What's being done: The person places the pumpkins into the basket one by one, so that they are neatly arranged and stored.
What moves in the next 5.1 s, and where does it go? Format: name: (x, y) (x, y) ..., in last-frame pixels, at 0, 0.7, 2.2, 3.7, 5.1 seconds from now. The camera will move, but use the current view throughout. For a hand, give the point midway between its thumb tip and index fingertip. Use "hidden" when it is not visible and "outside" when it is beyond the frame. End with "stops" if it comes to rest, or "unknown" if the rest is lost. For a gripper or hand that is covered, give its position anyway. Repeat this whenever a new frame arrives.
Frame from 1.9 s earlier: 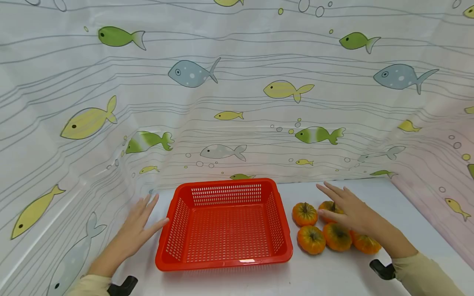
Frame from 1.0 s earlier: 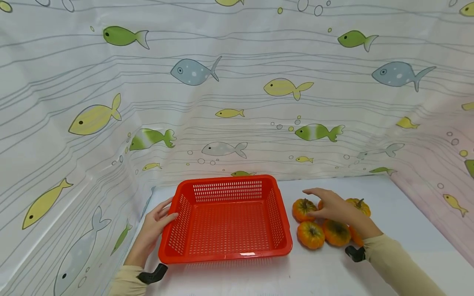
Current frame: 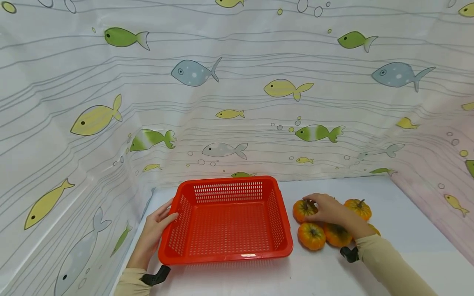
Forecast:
small orange pumpkin: (304, 210) (307, 207) (295, 190) (227, 199) (206, 210)
right hand: (298, 211) (301, 205) (290, 189) (220, 200) (198, 210)

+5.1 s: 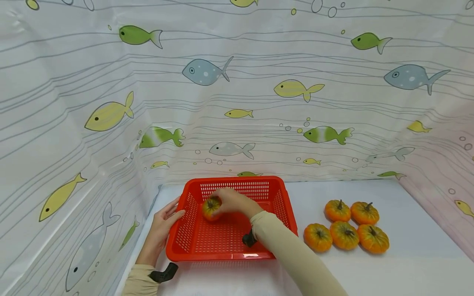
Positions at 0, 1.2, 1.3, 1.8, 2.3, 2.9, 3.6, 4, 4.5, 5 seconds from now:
right hand: (205, 208) (206, 209) (206, 209) (207, 208) (206, 208) (205, 204) (211, 195) (228, 185) (261, 180) (297, 186)

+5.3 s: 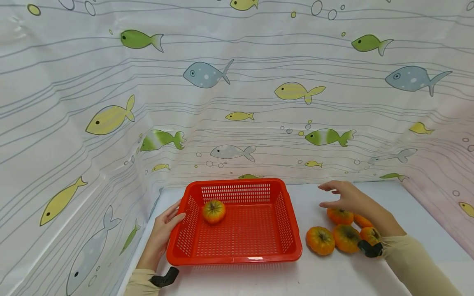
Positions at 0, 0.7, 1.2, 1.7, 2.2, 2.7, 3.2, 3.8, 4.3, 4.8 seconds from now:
small orange pumpkin: (340, 215) (340, 215) (339, 213) (339, 213) (338, 213) (338, 213) (335, 208) (325, 195) (308, 189) (290, 187)
right hand: (316, 199) (335, 211) (335, 213) (333, 213) (332, 213) (331, 214) (328, 207) (319, 195) (301, 190) (283, 188)

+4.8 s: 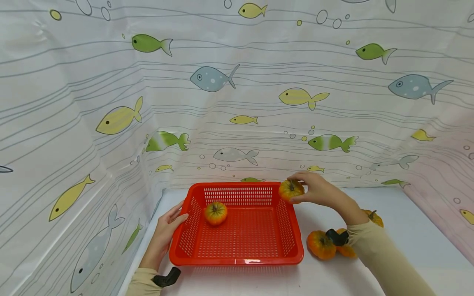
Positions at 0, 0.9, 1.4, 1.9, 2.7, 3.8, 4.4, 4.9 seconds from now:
small orange pumpkin: (292, 191) (257, 195) (247, 201) (242, 206) (238, 212) stops
right hand: (285, 192) (249, 195) (239, 203) (234, 207) (230, 213) stops

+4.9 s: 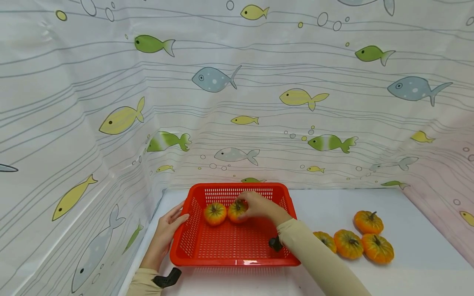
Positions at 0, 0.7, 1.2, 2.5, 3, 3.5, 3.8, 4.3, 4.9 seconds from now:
small orange pumpkin: (368, 223) (368, 223) (368, 223) (368, 223) (368, 223) (368, 223) (368, 223) (369, 221) (362, 211)
right hand: (231, 212) (231, 204) (250, 194) (344, 205) (367, 213) (368, 222) (368, 222) (368, 219) (361, 210)

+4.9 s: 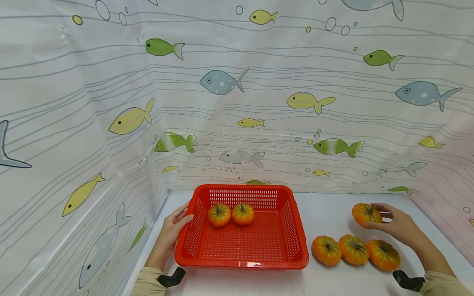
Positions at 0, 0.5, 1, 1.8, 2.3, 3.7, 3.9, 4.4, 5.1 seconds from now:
small orange pumpkin: (367, 215) (349, 207) (322, 197) (281, 192) (265, 199) (262, 214) stops
right hand: (366, 215) (345, 207) (318, 197) (276, 193) (260, 200) (254, 214) stops

